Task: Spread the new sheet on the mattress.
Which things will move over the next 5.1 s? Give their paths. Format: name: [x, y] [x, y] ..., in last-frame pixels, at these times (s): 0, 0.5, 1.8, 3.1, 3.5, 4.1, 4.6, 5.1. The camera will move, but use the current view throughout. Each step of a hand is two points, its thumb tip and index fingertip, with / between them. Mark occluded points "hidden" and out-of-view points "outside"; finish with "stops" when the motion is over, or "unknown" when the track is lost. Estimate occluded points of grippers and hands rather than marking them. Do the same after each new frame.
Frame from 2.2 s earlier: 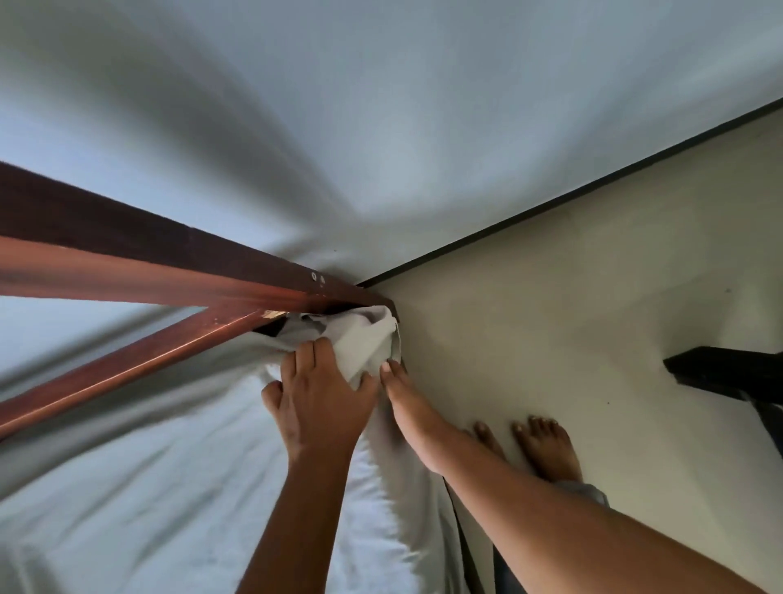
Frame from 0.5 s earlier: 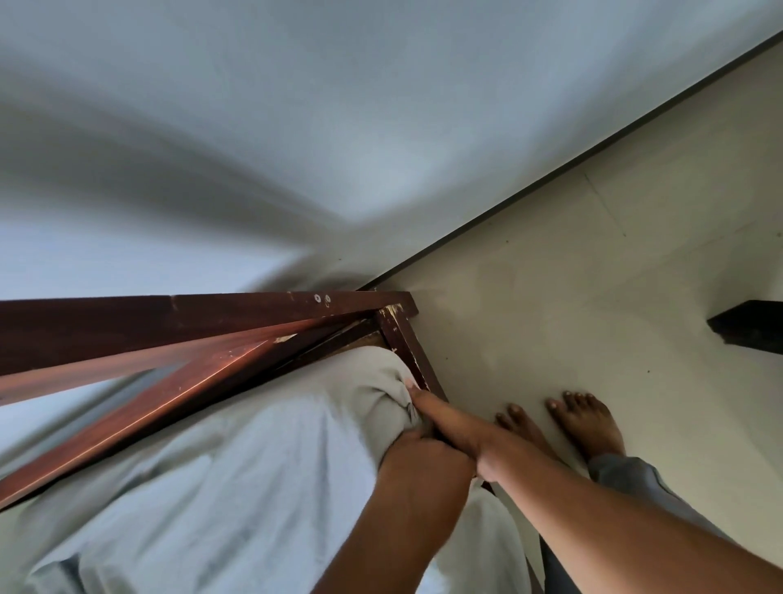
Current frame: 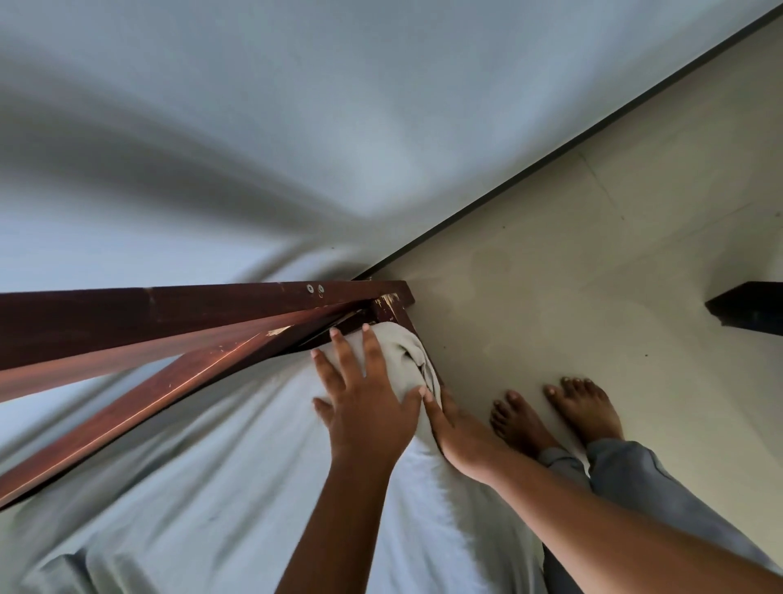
light grey bed sheet: [245, 490] [255, 507] outside outside outside stops
left hand: [421, 383]/[363, 325] [429, 371]/[380, 327] outside outside outside unknown
right hand: [425, 383]/[436, 380] [422, 413]/[438, 393] [463, 494]/[485, 499] outside/[398, 569] outside unknown

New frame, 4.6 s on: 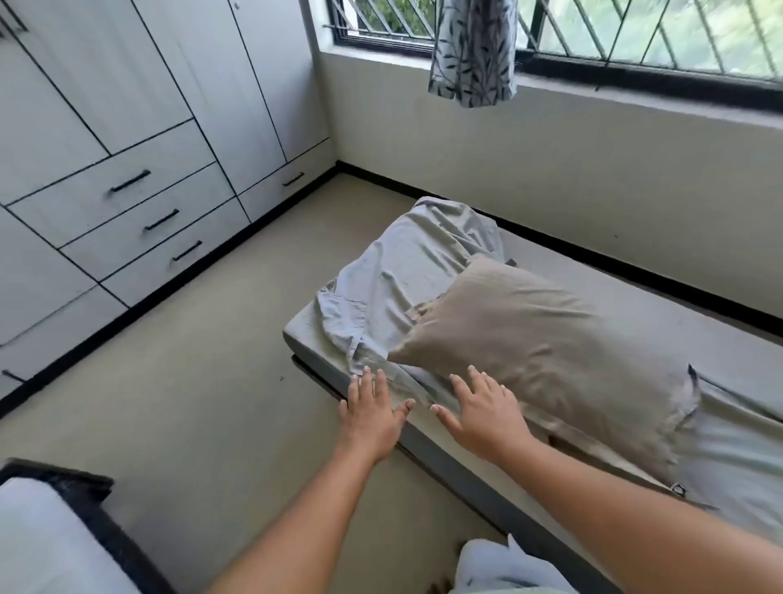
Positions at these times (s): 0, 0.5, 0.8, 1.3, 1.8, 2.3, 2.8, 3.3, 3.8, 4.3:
left hand: [409, 397]/[377, 368] [311, 315]/[294, 302] [267, 268]/[257, 258] [218, 210]/[221, 202] [293, 169]/[302, 163] [372, 120]/[386, 116] [422, 108]/[443, 111] [480, 128]/[503, 135] [562, 156]/[583, 172] [671, 149]/[697, 163]
right hand: [433, 401]/[453, 373] [316, 308]/[343, 302] [264, 264]/[292, 255] [235, 215]/[258, 213] [300, 166]/[327, 180] [375, 115]/[395, 131] [416, 112]/[430, 129] [472, 120]/[482, 148] [553, 142]/[549, 170] [654, 157]/[655, 179]

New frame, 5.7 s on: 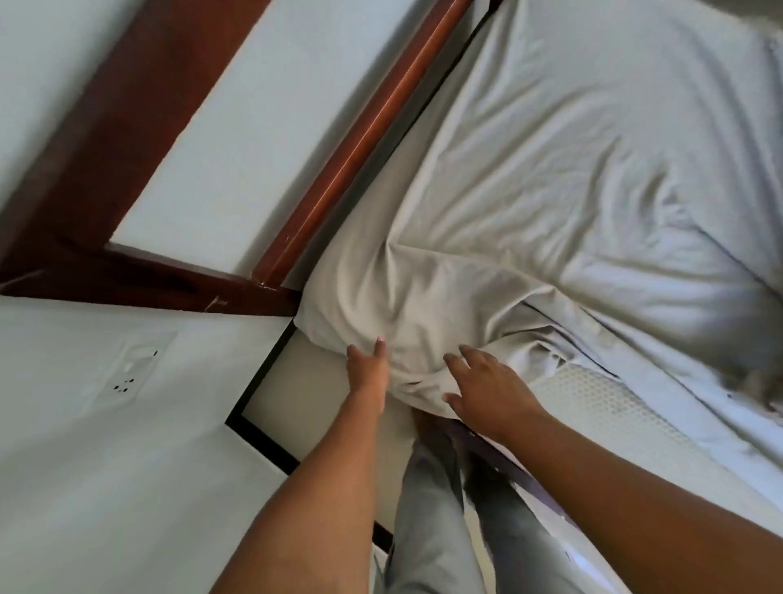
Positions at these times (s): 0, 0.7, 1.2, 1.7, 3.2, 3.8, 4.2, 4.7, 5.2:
light grey bed sheet: [575, 208] [466, 229] [446, 230] [482, 212] [617, 329] [684, 423] [753, 473] outside outside
left hand: [382, 335]/[360, 348] [305, 295]/[336, 296] [333, 295]/[351, 298] [308, 298]/[325, 298] [501, 509]/[505, 490] [649, 518]/[704, 500] [679, 541]/[757, 531] [706, 568]/[762, 562] outside
right hand: [443, 394]/[447, 353] [369, 322]/[360, 285] [382, 335]/[385, 298] [444, 342]/[453, 310] [726, 531]/[704, 508] outside outside outside outside

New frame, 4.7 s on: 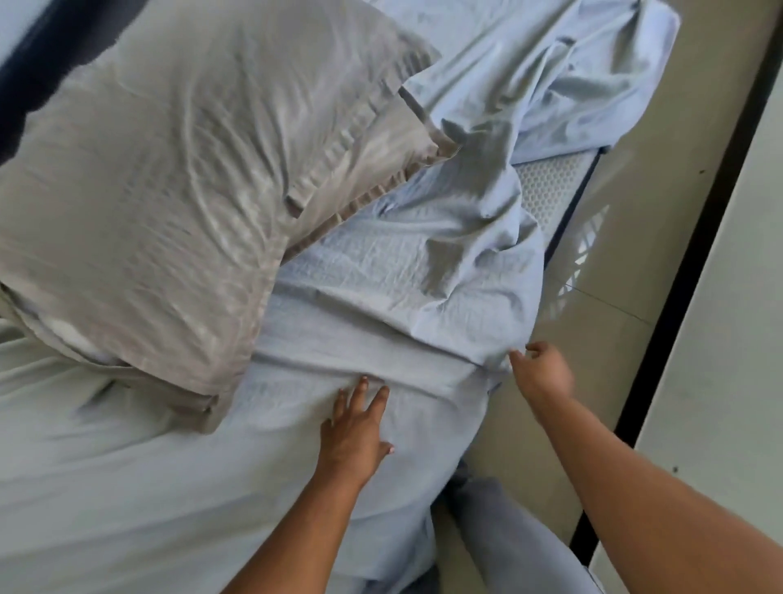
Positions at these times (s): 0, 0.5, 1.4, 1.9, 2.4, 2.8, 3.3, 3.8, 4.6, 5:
light grey bed sheet: [355, 343] [401, 257] [429, 201] [457, 182] [448, 180] [434, 172] [411, 182] [417, 161] [429, 209] [436, 220]
left hand: [395, 441]/[384, 381] [466, 290]/[443, 232] [500, 252]/[485, 220] [503, 246]/[485, 220] [525, 210]/[515, 202] [575, 142]/[549, 115] [617, 109]/[591, 79] [596, 115]/[580, 90] [606, 171]/[598, 155] [624, 131]/[619, 141]
right hand: [513, 349]/[528, 349] [518, 228]/[534, 228] [526, 121]/[500, 151] [617, 81]/[599, 99] [676, 133]/[683, 139] [627, 72]/[632, 86] outside outside [605, 62]/[622, 63] [605, 85]/[615, 76]

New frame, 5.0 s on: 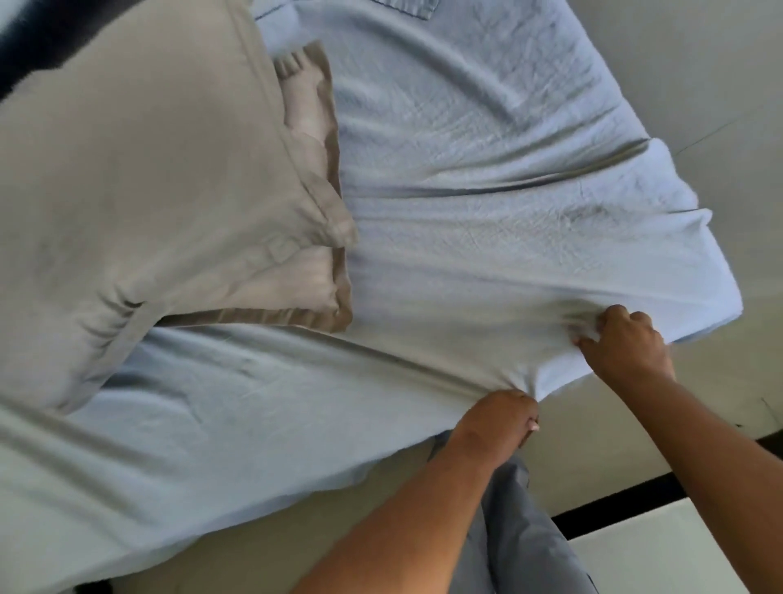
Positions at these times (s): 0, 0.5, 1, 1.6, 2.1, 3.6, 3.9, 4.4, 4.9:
light grey bed sheet: [391, 306] [14, 431] [14, 431] [14, 431] [14, 431] [107, 401] [116, 398] [89, 404] [104, 395]
left hand: [528, 417]/[520, 419] [267, 466]/[271, 452] [18, 542]/outside outside outside outside outside outside outside
right hand: [579, 339]/[608, 331] [365, 434]/[378, 384] [123, 561]/[148, 492] outside outside [90, 537]/[79, 534] [95, 571]/[98, 561] [44, 521]/[26, 477] outside/[0, 439]

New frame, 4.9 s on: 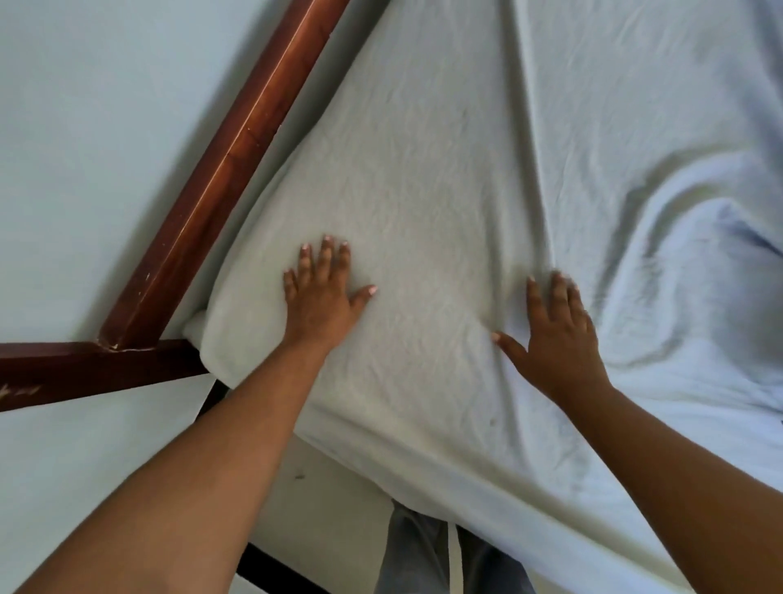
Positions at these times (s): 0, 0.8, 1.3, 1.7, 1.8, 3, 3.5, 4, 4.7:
light grey bed sheet: [502, 282] [536, 264] [538, 231] [544, 220] [547, 215] [539, 187] [543, 189] [563, 204] [567, 198]
left hand: [368, 284]/[339, 243] [456, 219]/[440, 176] [424, 181]/[384, 139] [519, 80]/[501, 48] [524, 65]/[511, 35] [505, 81]/[504, 39] [503, 83]/[501, 41] [508, 78]/[509, 36] [509, 78]/[510, 36]
right hand: [495, 332]/[535, 283] [563, 285]/[578, 248] [625, 244]/[655, 215] [632, 156]/[675, 126] [639, 121]/[675, 92] outside [671, 35]/[695, 8] outside [767, 59]/outside

